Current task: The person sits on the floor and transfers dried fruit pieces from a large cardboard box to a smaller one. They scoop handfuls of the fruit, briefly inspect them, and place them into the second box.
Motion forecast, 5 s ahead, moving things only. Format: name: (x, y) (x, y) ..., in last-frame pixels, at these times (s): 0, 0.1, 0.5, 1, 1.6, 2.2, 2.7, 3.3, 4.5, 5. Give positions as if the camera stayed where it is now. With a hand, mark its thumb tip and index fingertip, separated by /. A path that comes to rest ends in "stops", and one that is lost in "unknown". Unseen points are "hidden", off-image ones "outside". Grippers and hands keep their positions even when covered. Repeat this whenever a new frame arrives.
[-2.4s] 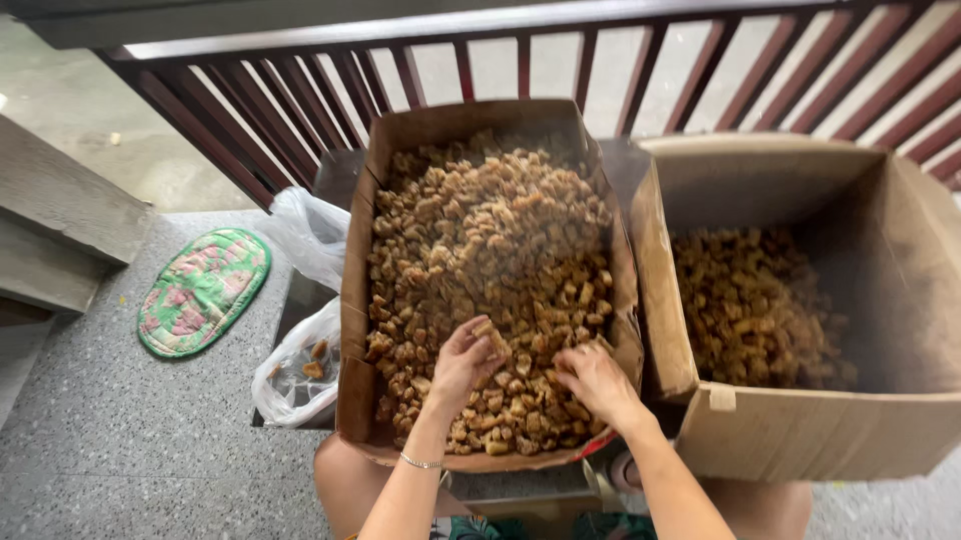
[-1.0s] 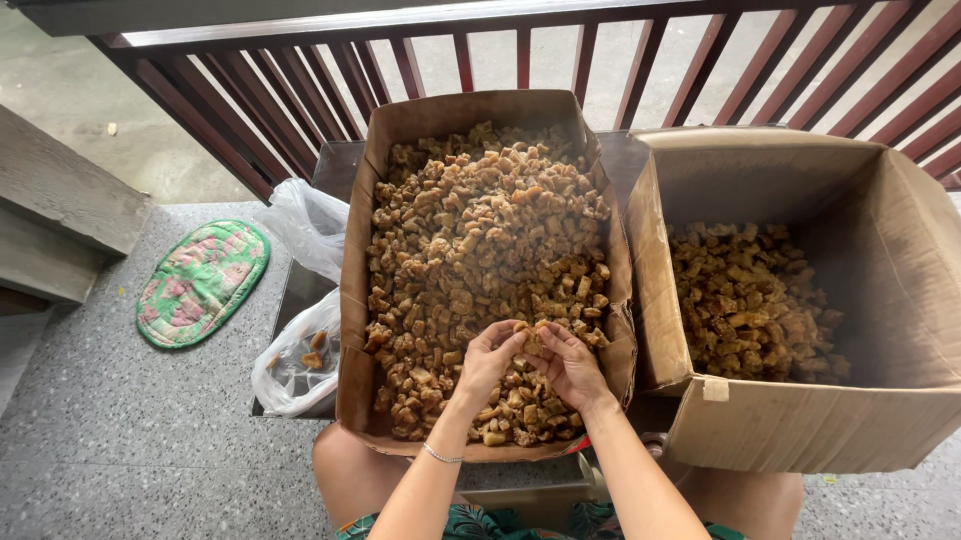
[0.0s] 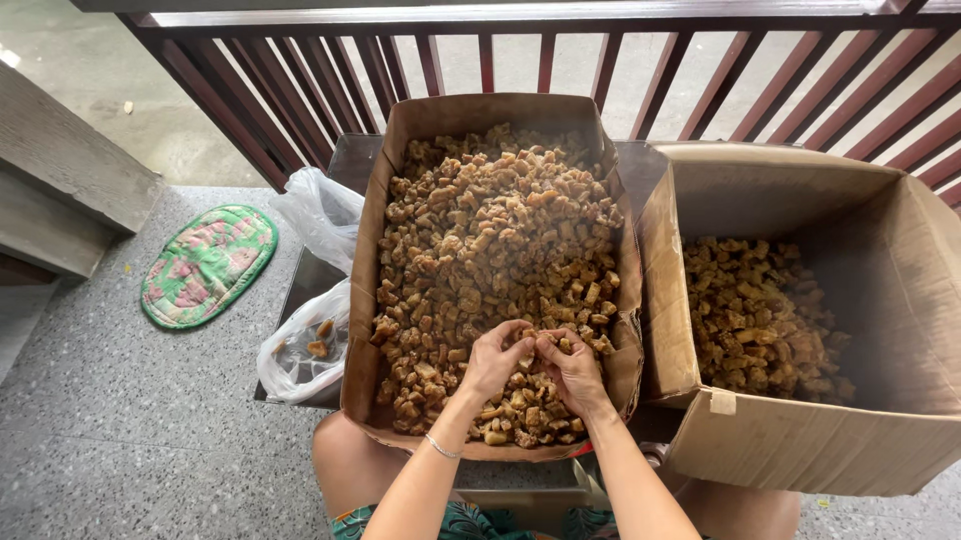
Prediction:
handful of dried fruit pieces: (538, 345) (538, 343) (537, 342) (537, 349) (530, 348) (532, 342) (551, 341) (569, 348) (567, 339) (576, 339)
left hand: (533, 340)/(528, 323) (532, 339)/(524, 324) (520, 324)/(522, 315) (528, 337)/(527, 318) (522, 333)/(531, 330) (524, 316)/(528, 334) (529, 325)/(541, 324) (555, 312)/(559, 294) (542, 333)/(552, 315) (508, 332)/(514, 318)
right hand: (546, 340)/(541, 334) (541, 340)/(541, 335) (573, 333)/(575, 323) (540, 342)/(531, 329) (545, 343)/(531, 337) (545, 335)/(541, 337) (580, 324)/(569, 315) (604, 319)/(556, 310) (588, 314)/(557, 303) (606, 311)/(574, 306)

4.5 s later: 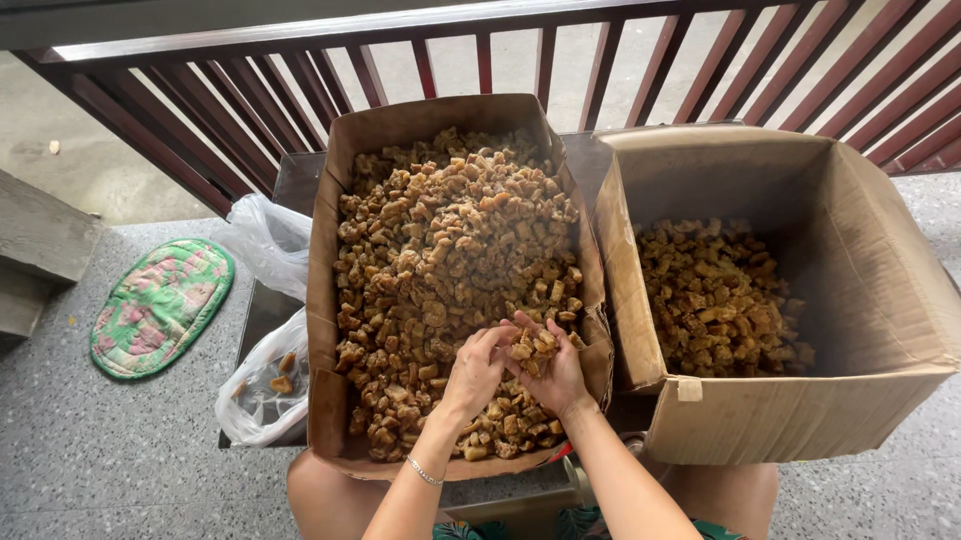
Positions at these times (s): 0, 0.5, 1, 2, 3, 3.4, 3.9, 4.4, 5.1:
handful of dried fruit pieces: (533, 349) (543, 347) (542, 348) (538, 349) (554, 344) (544, 344) (530, 355) (531, 345) (730, 278)
left hand: (505, 349)/(513, 329) (472, 351)/(477, 335) (501, 365)/(488, 327) (478, 335)/(484, 312) (487, 359)/(485, 335) (490, 409)/(498, 390) (514, 351)/(523, 323) (463, 340)/(460, 321) (529, 427)/(520, 377)
right hand: (551, 321)/(518, 313) (568, 314)/(536, 314) (576, 317)/(537, 310) (559, 315)/(537, 314) (580, 319)/(557, 310) (572, 319)/(542, 307) (548, 329)/(516, 319) (553, 319)/(523, 311) (755, 239)/(741, 228)

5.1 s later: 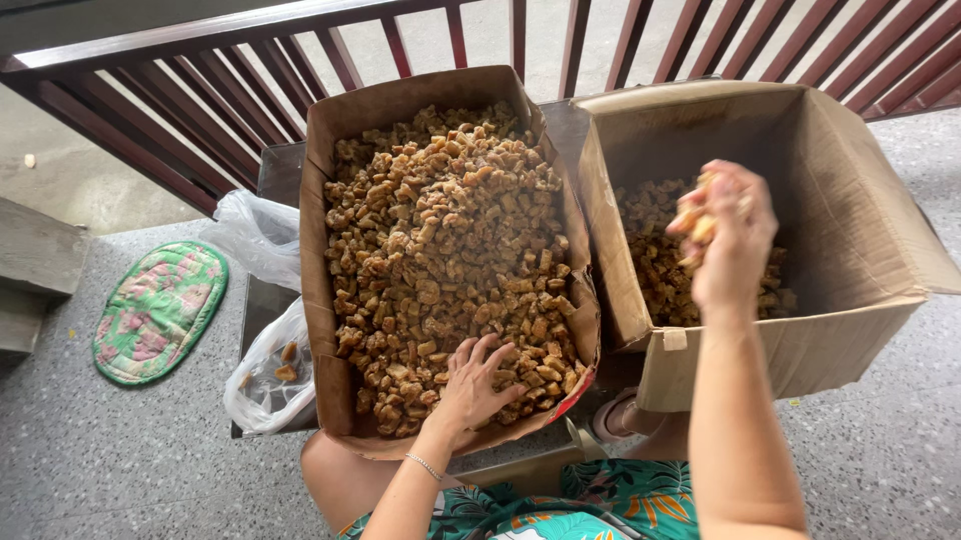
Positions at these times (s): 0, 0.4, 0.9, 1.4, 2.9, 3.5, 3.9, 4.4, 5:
handful of dried fruit pieces: hidden hidden hidden (481, 333) (512, 319) (511, 315) (527, 313) (510, 322) (529, 316)
left hand: (521, 391)/(510, 345) (520, 395)/(507, 346) (482, 424)/(471, 352) (472, 344)/(470, 320) (475, 299)/(476, 276) (464, 303)/(468, 279) (466, 365)/(468, 342) (471, 329)/(476, 314) (496, 295)/(505, 284)
right hand: (718, 183)/(706, 177) (746, 147)/(743, 140) (531, 412)/(501, 352) (475, 341)/(474, 315) (539, 292)/(505, 283) (545, 287)/(509, 278) (559, 286)/(525, 274) (538, 292)/(500, 284) (557, 287)/(520, 280)

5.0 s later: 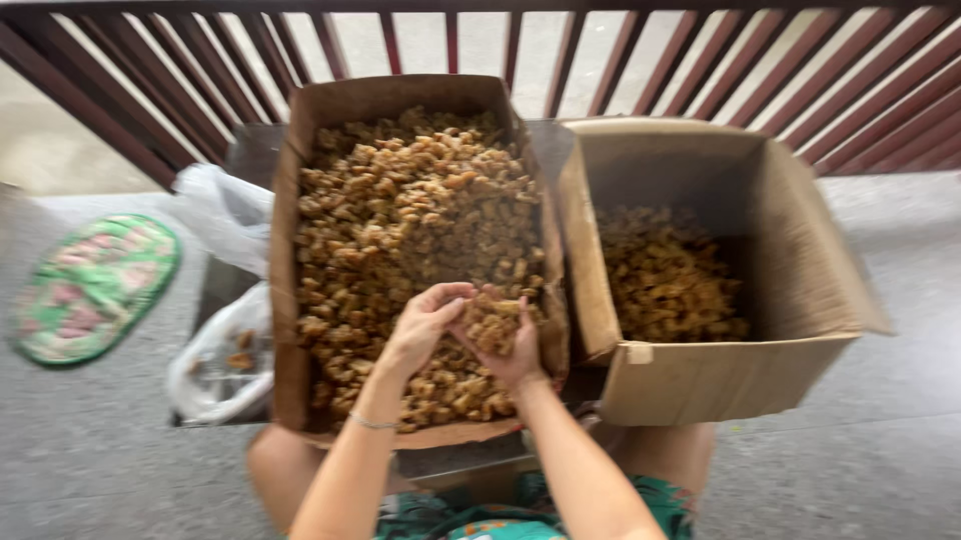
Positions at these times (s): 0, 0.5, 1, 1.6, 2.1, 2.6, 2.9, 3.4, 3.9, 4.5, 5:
handful of dried fruit pieces: (491, 322) (491, 322) (488, 326) (661, 235) hidden hidden hidden hidden hidden hidden hidden
handful of dried fruit pieces: hidden hidden hidden hidden hidden hidden (468, 317) (462, 323) (464, 324) (504, 316) (487, 314)
left hand: (462, 297)/(472, 288) (420, 310)/(421, 283) (417, 343)/(412, 322) (425, 344)/(420, 319) (476, 320)/(468, 279) (411, 334)/(400, 316) (369, 302)/(396, 302) (442, 294)/(458, 299) (445, 300)/(451, 272) (469, 414)/(467, 376) (382, 294)/(381, 300)
right hand: (521, 297)/(486, 286) (519, 295)/(486, 286) (516, 294)/(491, 297) (724, 196)/(724, 192) (495, 281)/(501, 253) (463, 353)/(445, 337) (476, 296)/(455, 288) (485, 303)/(459, 292) (486, 301)/(456, 291) (526, 299)/(510, 287) (506, 294)/(488, 284)

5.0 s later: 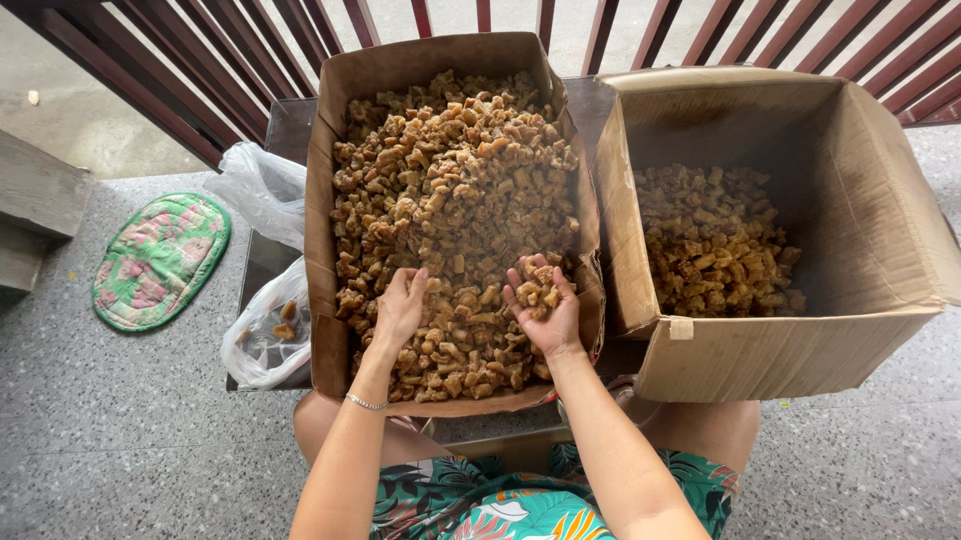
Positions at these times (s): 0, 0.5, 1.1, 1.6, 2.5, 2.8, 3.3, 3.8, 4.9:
handful of dried fruit pieces: (538, 288) (524, 298) (519, 290) (512, 294) (515, 301) (514, 296) (696, 207) hidden hidden
flat golden dried fruit piece: hidden hidden hidden hidden (504, 259) (472, 263) (460, 299) (284, 302) hidden
left hand: (430, 271)/(430, 277) (524, 257)/(511, 239) (463, 269)/(475, 265) (474, 283)/(481, 287) (488, 255)/(500, 258) (458, 265)/(469, 265) (443, 298)/(448, 293) (273, 305)/(277, 299) (481, 287)/(486, 284)
right hand: (557, 267)/(538, 256) (541, 270)/(513, 266) (542, 270)/(517, 259) (535, 271)/(512, 268) (533, 271)/(494, 271) (541, 271)/(509, 268) (759, 189)/(711, 183) (688, 203)/(690, 197) (514, 292)/(509, 278)

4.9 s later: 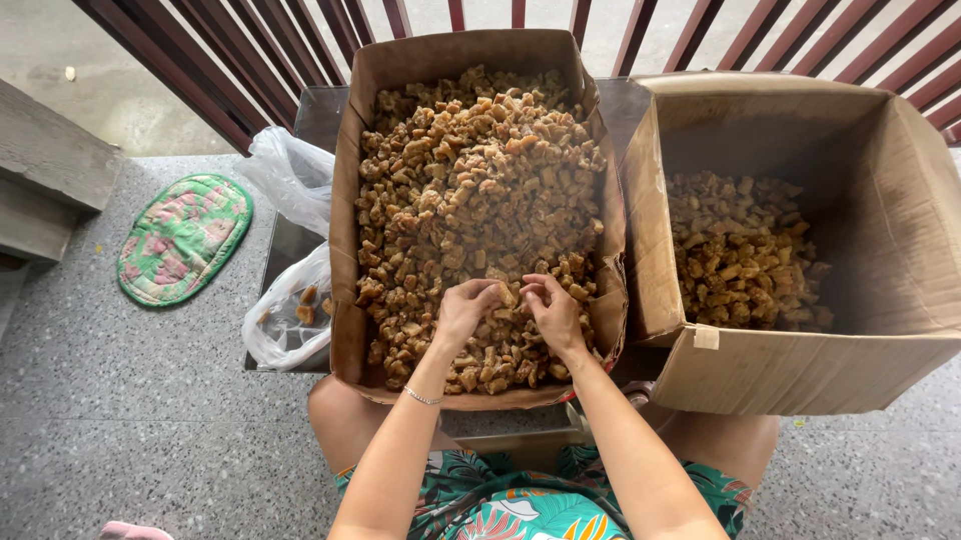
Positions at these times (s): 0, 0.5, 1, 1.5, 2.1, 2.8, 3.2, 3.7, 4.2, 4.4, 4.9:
orange-brown dried fruit piece: (505, 293) (303, 289) hidden hidden hidden hidden hidden hidden hidden hidden hidden
small golden dried fruit piece: hidden hidden hidden hidden hidden (492, 307) (508, 298) (513, 295) (355, 271) (277, 315) (286, 325)
left hand: (496, 286)/(500, 284) (292, 288)/(294, 286) (473, 300)/(464, 274) (485, 328)/(485, 303) (523, 273)/(524, 254) (480, 303)/(494, 299) (493, 292)/(507, 289) (518, 303)/(520, 286) (349, 280)/(353, 274) (271, 317)/(263, 319) (482, 362)/(428, 310)
right hand: (529, 293)/(524, 279) (533, 290)/(528, 281) (535, 291)/(531, 282) (531, 287)/(528, 274) (561, 271)/(527, 275) (562, 274)/(532, 273) (544, 278)/(515, 278) (542, 282)/(525, 287) (549, 277)/(519, 281) (545, 277)/(518, 282) (564, 277)/(546, 280)

